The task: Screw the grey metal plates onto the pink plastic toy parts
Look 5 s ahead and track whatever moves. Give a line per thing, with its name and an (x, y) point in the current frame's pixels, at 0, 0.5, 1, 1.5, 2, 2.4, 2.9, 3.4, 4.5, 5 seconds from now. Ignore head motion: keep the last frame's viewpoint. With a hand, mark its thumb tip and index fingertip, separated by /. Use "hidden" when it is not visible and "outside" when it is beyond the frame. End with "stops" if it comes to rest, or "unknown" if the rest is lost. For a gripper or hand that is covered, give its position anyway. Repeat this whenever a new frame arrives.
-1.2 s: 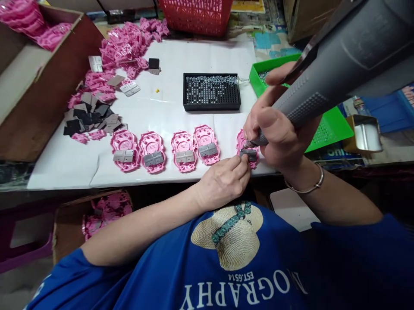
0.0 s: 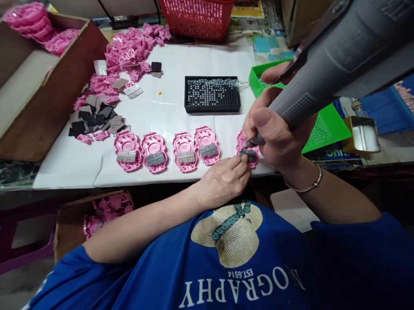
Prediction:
grey electric screwdriver: (330, 69) (326, 68) hidden (405, 102) outside outside outside outside hidden (376, 98)
pink toy part with dark grey plate: (247, 149) (247, 150) (247, 149) (250, 125) stops
pink toy part with dark grey plate: (207, 146) (207, 146) (207, 146) (207, 146) (222, 144) (244, 149) (244, 149) (243, 149) (239, 150) (238, 150)
left hand: (247, 172)/(248, 165) (247, 174)/(248, 166) (247, 171)/(244, 167) (234, 136)/(234, 122) (221, 159)/(227, 137) (243, 166)/(249, 147) (240, 161)/(245, 158) (234, 162)/(242, 158) (238, 163)/(240, 157) (238, 162)/(237, 159)
right hand: (250, 116)/(265, 78) (242, 123)/(259, 86) (307, 84)/(326, 37) (404, 77)/outside (409, 82)/outside (410, 71)/outside (386, 79)/(407, 61) (378, 84)/(409, 56) unknown

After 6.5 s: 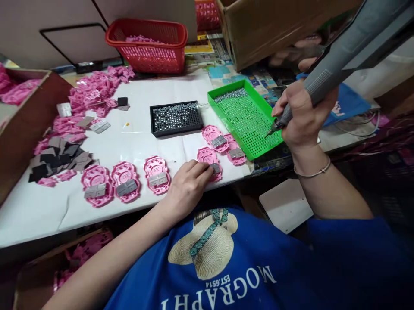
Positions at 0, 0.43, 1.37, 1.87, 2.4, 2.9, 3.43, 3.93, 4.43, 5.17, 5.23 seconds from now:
grey electric screwdriver: (340, 60) (339, 59) hidden hidden (236, 131) (278, 107) (334, 59) (339, 59) (270, 116) (229, 125) (230, 125)
left hand: (208, 175)/(214, 171) (207, 175)/(216, 170) (209, 175)/(213, 170) (206, 174)/(211, 163) (207, 173)/(211, 166) (209, 175)/(211, 166) (209, 174)/(214, 164) (208, 174)/(213, 158) (207, 176)/(200, 144) (207, 175)/(204, 146) (207, 175)/(205, 147)
right hand: (287, 87)/(302, 69) (280, 94)/(295, 77) unknown

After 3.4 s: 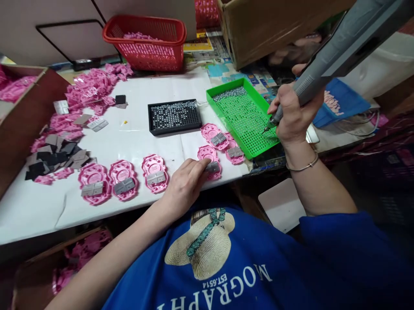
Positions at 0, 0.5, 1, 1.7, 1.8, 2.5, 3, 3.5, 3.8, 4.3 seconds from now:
grey electric screwdriver: (333, 56) (339, 57) (267, 114) (225, 122) (226, 122) (298, 69) (321, 51) (324, 50) (311, 61) (218, 112)
left hand: (207, 172)/(212, 163) (206, 173)/(211, 157) (205, 175)/(198, 142) (205, 173)/(202, 144) (205, 174)/(203, 146) (206, 175)/(200, 141) (208, 175)/(204, 142) (207, 175)/(202, 142) (207, 174)/(197, 138) (206, 174)/(192, 136)
right hand: (282, 87)/(296, 72) (279, 89)/(296, 80) (268, 88)/(262, 74) (194, 153)/(194, 122) (192, 153)/(194, 123) (235, 113)/(243, 80) (270, 83)/(286, 69) (268, 86)/(285, 73) (276, 68)/(289, 51) (187, 146)/(190, 120)

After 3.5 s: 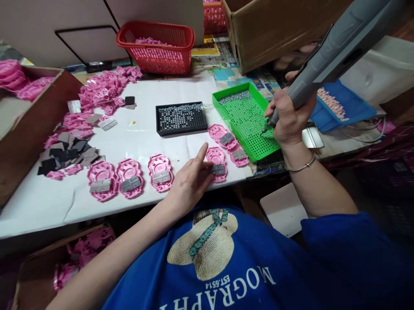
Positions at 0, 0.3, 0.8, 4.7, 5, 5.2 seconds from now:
grey electric screwdriver: (330, 59) (317, 70) (228, 116) (287, 124) (305, 111) (336, 80)
pink toy part with dark grey plate: (216, 164) (217, 165) (219, 164) (214, 134) stops
pink toy part with light grey plate: (160, 172) (160, 172) (160, 172) (197, 168) (198, 167) (204, 164)
left hand: (211, 176)/(208, 144) (211, 175)/(203, 140) (210, 175)/(198, 138) (192, 177)/(200, 170) (193, 179)/(204, 174) (197, 178)/(209, 172)
right hand: (274, 92)/(291, 80) (283, 75)/(296, 59) (196, 147)/(199, 122) (282, 117)/(290, 89) (296, 104)/(309, 78) (295, 95)/(310, 72)

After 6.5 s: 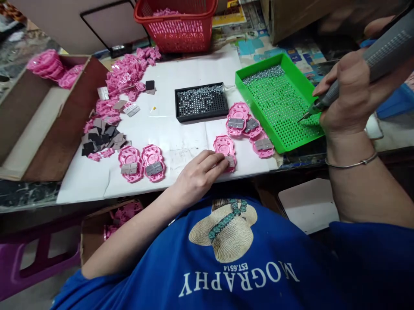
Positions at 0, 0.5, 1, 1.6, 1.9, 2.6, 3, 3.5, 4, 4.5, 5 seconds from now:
grey electric screwdriver: (369, 67) (353, 81) (329, 103) (285, 85) (283, 84) hidden outside outside (342, 91) (276, 113) (275, 109)

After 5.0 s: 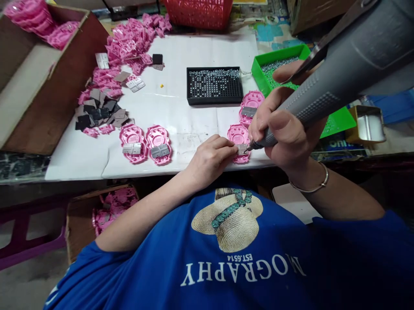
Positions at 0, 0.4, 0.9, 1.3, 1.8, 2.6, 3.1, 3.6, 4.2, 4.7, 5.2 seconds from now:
grey electric screwdriver: (340, 82) (353, 55) outside outside outside (328, 76) (317, 78) (337, 38) outside outside hidden
left hand: (238, 155)/(239, 153) (238, 154)/(239, 154) (236, 155)/(241, 151) (236, 154)/(241, 151) (236, 154)/(241, 151) (234, 155)/(239, 127) (235, 154)/(239, 133) (234, 154)/(239, 125) (232, 155)/(239, 122) (233, 155)/(240, 121) (233, 156)/(235, 117)
right hand: (263, 119)/(279, 78) (261, 120)/(269, 88) (395, 24)/outside (381, 36)/(405, 15) (373, 38)/(404, 24) (252, 119)/(261, 77) (245, 123)/(260, 84) (245, 118)/(250, 87) (368, 27)/(377, 10) (347, 38)/(344, 38) unknown

